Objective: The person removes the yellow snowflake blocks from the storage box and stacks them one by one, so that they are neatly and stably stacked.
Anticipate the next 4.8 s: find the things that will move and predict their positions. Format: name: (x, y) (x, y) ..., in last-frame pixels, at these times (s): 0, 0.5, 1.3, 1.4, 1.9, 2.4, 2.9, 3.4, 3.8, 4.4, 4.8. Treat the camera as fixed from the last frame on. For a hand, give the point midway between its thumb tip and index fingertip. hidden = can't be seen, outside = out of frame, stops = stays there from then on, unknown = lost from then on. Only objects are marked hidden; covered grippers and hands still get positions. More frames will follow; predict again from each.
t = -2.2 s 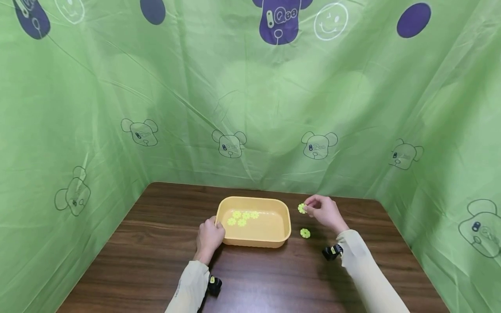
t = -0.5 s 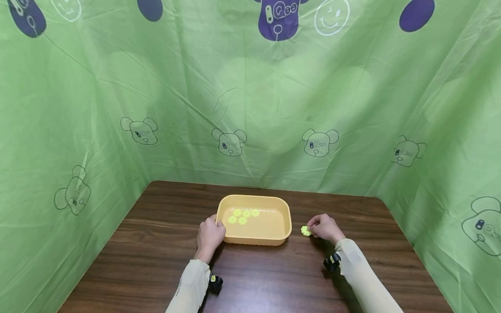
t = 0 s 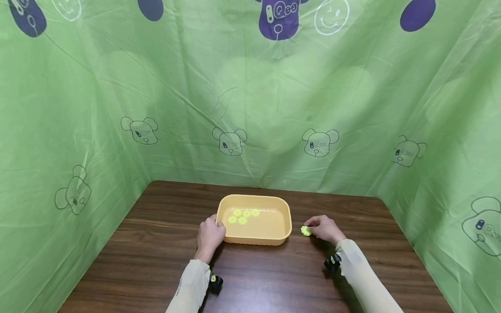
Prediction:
yellow snowflake block: (255, 212) (255, 212) (255, 212) (255, 212) (255, 212) (258, 217) (259, 220) (259, 222) (259, 226) (284, 205) (299, 209)
right hand: (307, 230) (307, 231) (294, 206) (287, 202) (257, 210) (262, 227) (263, 224) (262, 224) (262, 224) (285, 203) (300, 208)

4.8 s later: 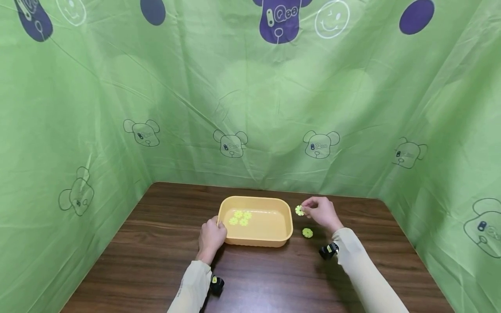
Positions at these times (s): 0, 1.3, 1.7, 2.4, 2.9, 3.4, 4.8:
yellow snowflake block: (300, 210) (308, 231) stops
right hand: (301, 209) (309, 231) (308, 231) (307, 222) (287, 205) (256, 211) (244, 225)

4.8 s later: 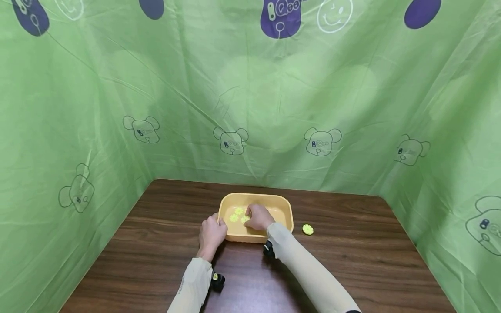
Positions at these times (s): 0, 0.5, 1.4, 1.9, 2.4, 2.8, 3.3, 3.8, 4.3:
yellow snowflake block: (246, 220) (251, 219) (304, 204) (308, 225) (308, 229) stops
right hand: (244, 223) (253, 215) (306, 203) (310, 223) (308, 226) (303, 231) (304, 232) (301, 229) (305, 208)

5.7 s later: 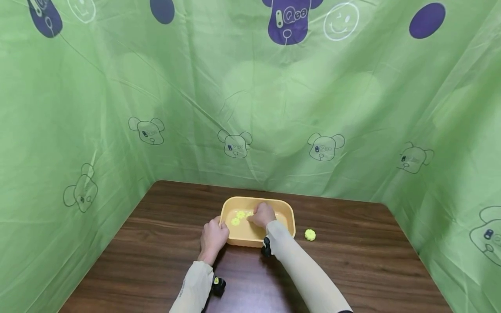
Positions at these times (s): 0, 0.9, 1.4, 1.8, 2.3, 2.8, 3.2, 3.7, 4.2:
yellow snowflake block: (250, 216) (252, 220) (267, 208) (297, 196) (313, 217) (311, 229) stops
right hand: (250, 220) (253, 222) (268, 209) (300, 195) (315, 216) (312, 228) stops

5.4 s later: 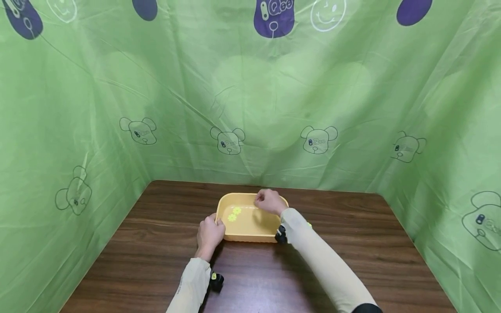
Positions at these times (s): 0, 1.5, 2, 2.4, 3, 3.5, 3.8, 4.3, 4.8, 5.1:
yellow snowflake block: (236, 210) (251, 214) (255, 217) (258, 218) (292, 206) (306, 222) (306, 225) stops
right hand: (254, 204) (251, 218) (255, 220) (260, 216) (294, 204) (307, 220) (308, 222) stops

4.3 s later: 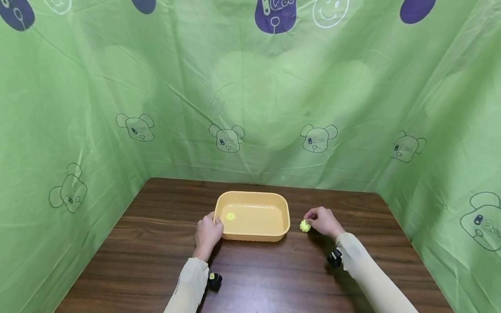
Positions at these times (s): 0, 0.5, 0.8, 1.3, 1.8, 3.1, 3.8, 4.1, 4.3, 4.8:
yellow snowflake block: (230, 216) (230, 216) (230, 216) (230, 216) (230, 216) (234, 222) (274, 206) (298, 206) (305, 213) (305, 224)
right hand: (306, 223) (305, 223) (304, 224) (303, 215) (278, 199) (233, 225) (274, 203) (297, 204) (305, 211) (307, 223)

